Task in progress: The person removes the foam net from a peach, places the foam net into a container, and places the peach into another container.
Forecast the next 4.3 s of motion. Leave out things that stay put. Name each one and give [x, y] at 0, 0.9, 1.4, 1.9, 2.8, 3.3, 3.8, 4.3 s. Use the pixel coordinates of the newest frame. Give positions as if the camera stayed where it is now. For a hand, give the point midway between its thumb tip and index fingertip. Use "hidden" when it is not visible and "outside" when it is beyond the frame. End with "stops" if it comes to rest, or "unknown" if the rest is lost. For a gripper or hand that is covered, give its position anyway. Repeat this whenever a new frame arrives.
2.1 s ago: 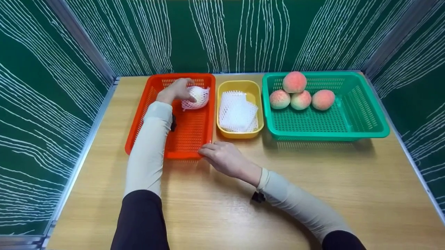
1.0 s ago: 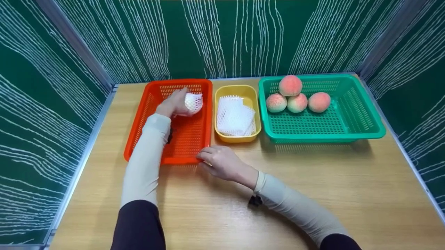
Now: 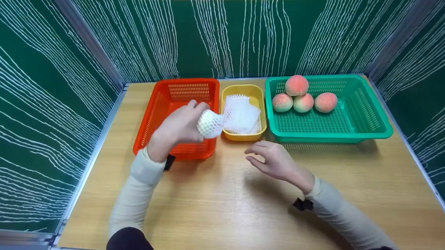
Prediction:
pink and yellow peach: [208, 124] [251, 161] [254, 165] [253, 169] stops
white foam net: [211, 124] [255, 161] [256, 166] [255, 170] [248, 167] [249, 167] [252, 167] [252, 168]
left hand: [216, 125] [256, 158] [259, 164] [261, 167] [246, 165] [251, 165] [259, 167] [258, 166]
right hand: [255, 155] [278, 164] [280, 168] [281, 171] [282, 172] [282, 172] [280, 173] [278, 172]

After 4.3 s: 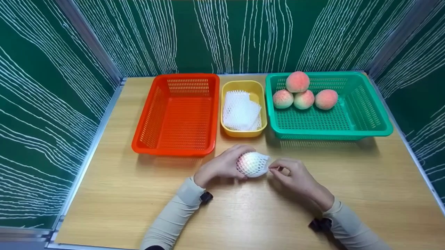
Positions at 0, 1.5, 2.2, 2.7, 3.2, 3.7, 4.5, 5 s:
pink and yellow peach: [250, 164] [254, 162] [261, 161] [270, 163] [289, 159] stops
white foam net: [252, 165] [256, 163] [259, 162] [260, 159] [253, 150] [251, 127] [252, 93] [248, 106]
left hand: [259, 163] [265, 160] [255, 155] [251, 152] [245, 145] [242, 129] [254, 103] [266, 117]
right hand: [278, 169] [270, 163] [273, 165] [281, 164] [297, 159] stops

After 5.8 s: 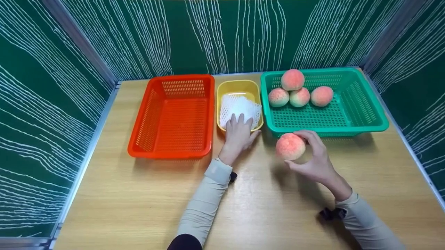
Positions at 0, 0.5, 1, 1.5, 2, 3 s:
pink and yellow peach: [291, 147] [295, 128] [311, 88] [318, 71] [318, 74] [316, 79]
left hand: [265, 123] [275, 124] [294, 132] stops
right hand: [298, 146] [304, 126] [319, 86] [326, 66] stops

